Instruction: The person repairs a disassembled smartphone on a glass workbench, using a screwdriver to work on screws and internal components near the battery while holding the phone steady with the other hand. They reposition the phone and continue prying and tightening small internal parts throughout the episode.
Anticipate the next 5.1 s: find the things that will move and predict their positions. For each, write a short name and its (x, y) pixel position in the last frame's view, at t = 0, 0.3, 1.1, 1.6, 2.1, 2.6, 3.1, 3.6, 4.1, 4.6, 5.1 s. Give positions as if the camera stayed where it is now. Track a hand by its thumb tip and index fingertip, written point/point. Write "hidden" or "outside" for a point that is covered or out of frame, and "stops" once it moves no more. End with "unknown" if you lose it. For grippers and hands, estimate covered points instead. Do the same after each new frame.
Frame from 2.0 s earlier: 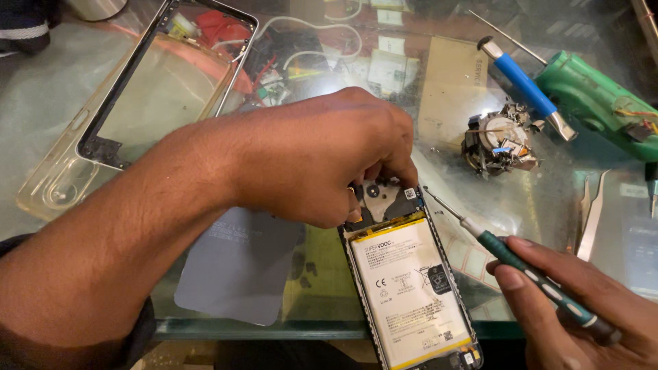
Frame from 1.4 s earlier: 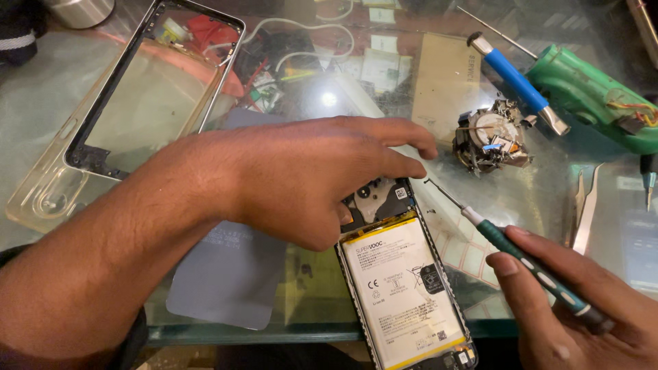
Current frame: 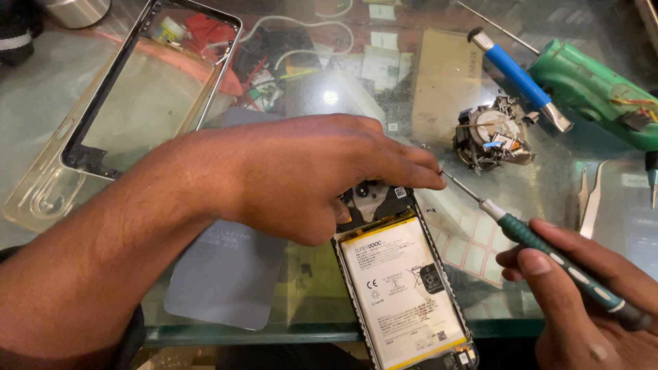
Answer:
green-handled precision screwdriver: (545, 250) (549, 250) (574, 266) (514, 281) (489, 270) (493, 271) (497, 274) (496, 275) (513, 270) (576, 220) (519, 185)
opened smartphone with exposed battery: (397, 280) (397, 280) (398, 276) (406, 275) (416, 271) (418, 268) (416, 269) (414, 271) (411, 272) (412, 272) (418, 268)
tiny black screw: (441, 172) (445, 170) (473, 191) (395, 226) (371, 216) (375, 216) (382, 220) (379, 220) hidden hidden hidden
left hand: (331, 211)/(441, 182) (329, 211)/(437, 182) (341, 212)/(392, 198) (348, 219)/(410, 192) (360, 215)/(418, 187) (363, 210)/(418, 184) (360, 202)/(403, 188) (360, 208)/(380, 206) (347, 205)/(366, 206) (357, 209)/(364, 201) (358, 195)/(396, 168)
right hand: (534, 252)/(539, 229) (539, 253)/(545, 231) (575, 289)/(580, 268) (511, 283)/(513, 258) (478, 272)/(480, 241) (476, 271)/(479, 243) (479, 276)/(480, 247) (479, 279)/(480, 250) (511, 268)/(533, 261) (581, 255)/(587, 233) (542, 192)/(523, 171)

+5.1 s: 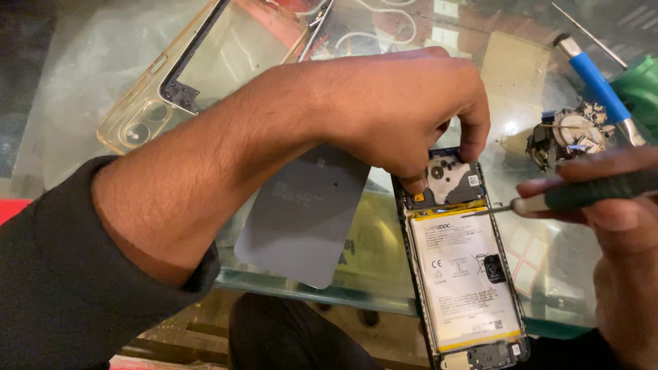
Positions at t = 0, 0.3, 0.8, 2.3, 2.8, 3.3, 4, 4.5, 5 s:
green-handled precision screwdriver: (576, 195) (533, 121) (528, 131) (517, 171) (505, 191) (484, 199) (512, 181) (494, 188) (504, 194)
left hand: (408, 182)/(451, 161) (418, 190)/(467, 135) (409, 183)/(446, 145) (411, 176)/(437, 156) (403, 182)/(445, 166) (407, 179)/(456, 161) (409, 185)/(460, 167) (410, 185)/(462, 160) (404, 183)/(457, 159)
right hand: (604, 204)/(581, 182) (492, 151)/(506, 119) (489, 166)/(493, 130) (463, 207)/(604, 83) (460, 212)/(559, 130) (449, 212)/(458, 182) (453, 206)/(480, 157) (445, 203)/(467, 177) (456, 218)/(445, 195)

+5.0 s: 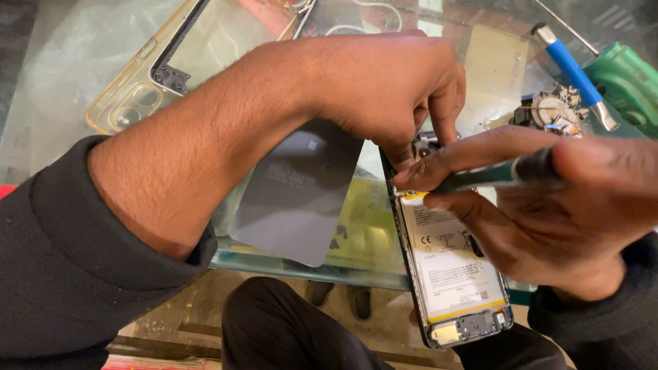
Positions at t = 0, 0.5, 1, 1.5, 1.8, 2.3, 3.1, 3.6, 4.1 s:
green-handled precision screwdriver: (488, 176) (504, 159) (487, 161) (492, 163) (489, 159) (554, 199) (608, 232) (609, 259) (569, 253)
opened smartphone with exposed battery: (447, 237) (449, 237) (449, 237) (449, 237) (448, 237) (443, 239) (435, 246) (423, 247) (421, 246)
left hand: (394, 170)/(443, 145) (397, 169)/(438, 149) (400, 169)/(450, 153) (394, 163)/(441, 140) (397, 162)/(447, 143) (393, 172)/(444, 146) (402, 166)/(429, 153) (396, 191)/(424, 156) (394, 191)/(422, 155)
right hand: (444, 201)/(433, 179) (456, 183)/(463, 149) (431, 186)/(489, 118) (434, 183)/(437, 170) (412, 176)/(435, 156) (622, 240)/(640, 233) (632, 272)/(618, 245) (596, 257)/(616, 248) (550, 243)/(565, 229)

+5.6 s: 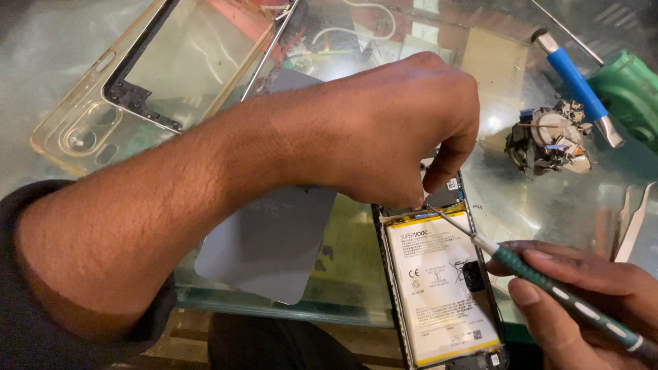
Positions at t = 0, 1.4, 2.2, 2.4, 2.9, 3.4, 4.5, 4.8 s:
green-handled precision screwdriver: (535, 279) (630, 221) (546, 149) (539, 155) (538, 147) (537, 125) (538, 126) (545, 164)
left hand: (410, 179)/(419, 178) (400, 194)/(420, 180) (406, 199)/(420, 142) (407, 199)/(420, 142) (410, 202)/(421, 139) (409, 200)/(419, 140) (407, 201)/(418, 143) (411, 200)/(422, 140)
right hand: (527, 275)/(544, 260) (651, 219)/(623, 216) (513, 171)/(500, 145) (506, 176)/(495, 150) (510, 164)/(498, 146) (515, 148)/(494, 132) (520, 154)/(504, 130) (500, 180)/(502, 153)

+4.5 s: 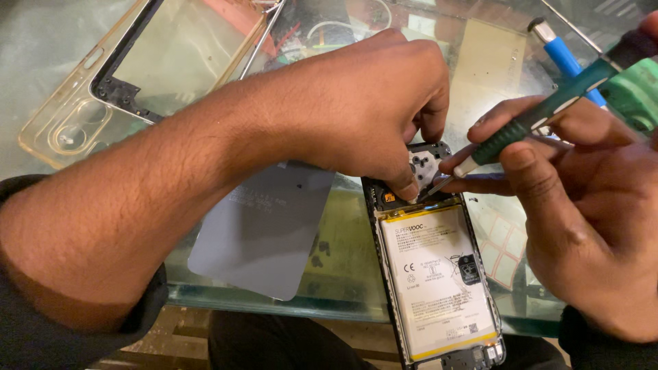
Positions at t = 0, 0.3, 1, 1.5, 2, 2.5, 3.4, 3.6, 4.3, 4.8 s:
green-handled precision screwdriver: (535, 117) (542, 156) (536, 173) (525, 197) (515, 170) (516, 182) outside (638, 233) (594, 283) (496, 305)
opened smartphone with exposed battery: (432, 260) (432, 260) (431, 260) (431, 260) (431, 260) (429, 260) (428, 265) (429, 275) (428, 257) (428, 260)
left hand: (404, 195)/(414, 137) (407, 194)/(419, 133) (408, 194)/(418, 133) (404, 193)/(411, 135) (410, 189)/(421, 131) (400, 182)/(416, 130) (400, 195)/(418, 143) (408, 208)/(440, 156) (381, 195)/(434, 162) (383, 215)/(426, 199)
right hand: (517, 147)/(501, 122) (497, 173)/(499, 146) (473, 200)/(496, 151) (445, 217)/(515, 151) (457, 212)/(474, 177) (467, 203)/(466, 163) outside (645, 258)/(648, 238) (593, 289)/(585, 266) (503, 317)/(489, 285)

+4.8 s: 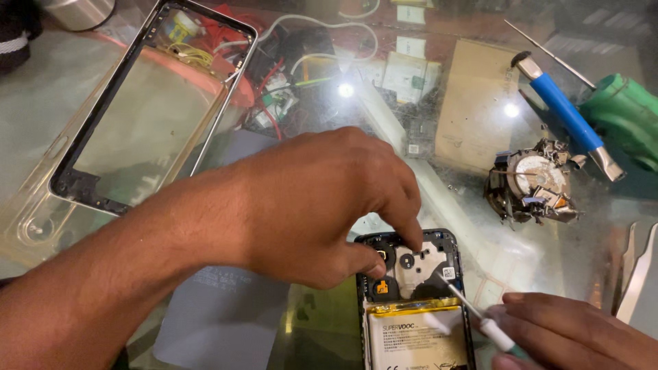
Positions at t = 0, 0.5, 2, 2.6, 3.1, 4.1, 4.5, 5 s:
green-handled precision screwdriver: (506, 342) (460, 328) (547, 336) (559, 316) (554, 311) (545, 316) (577, 325) (593, 302)
opened smartphone with exposed battery: (414, 319) (410, 318) (419, 320) (422, 328) (419, 320) (416, 321) (424, 329) (416, 322)
left hand: (367, 268)/(411, 250) (375, 267)/(399, 263) (369, 301)/(356, 293) (384, 298)/(381, 287) (383, 278)/(405, 263) (394, 281)/(384, 271) (384, 305)/(361, 288) (391, 273)/(404, 264)
right hand: (514, 355)/(497, 321) (479, 358)/(450, 330) (566, 319)/(540, 325) (549, 280)/(522, 276) (548, 310)/(547, 290) (533, 322)/(535, 297) (580, 346)/(581, 302) (612, 322)/(606, 282)

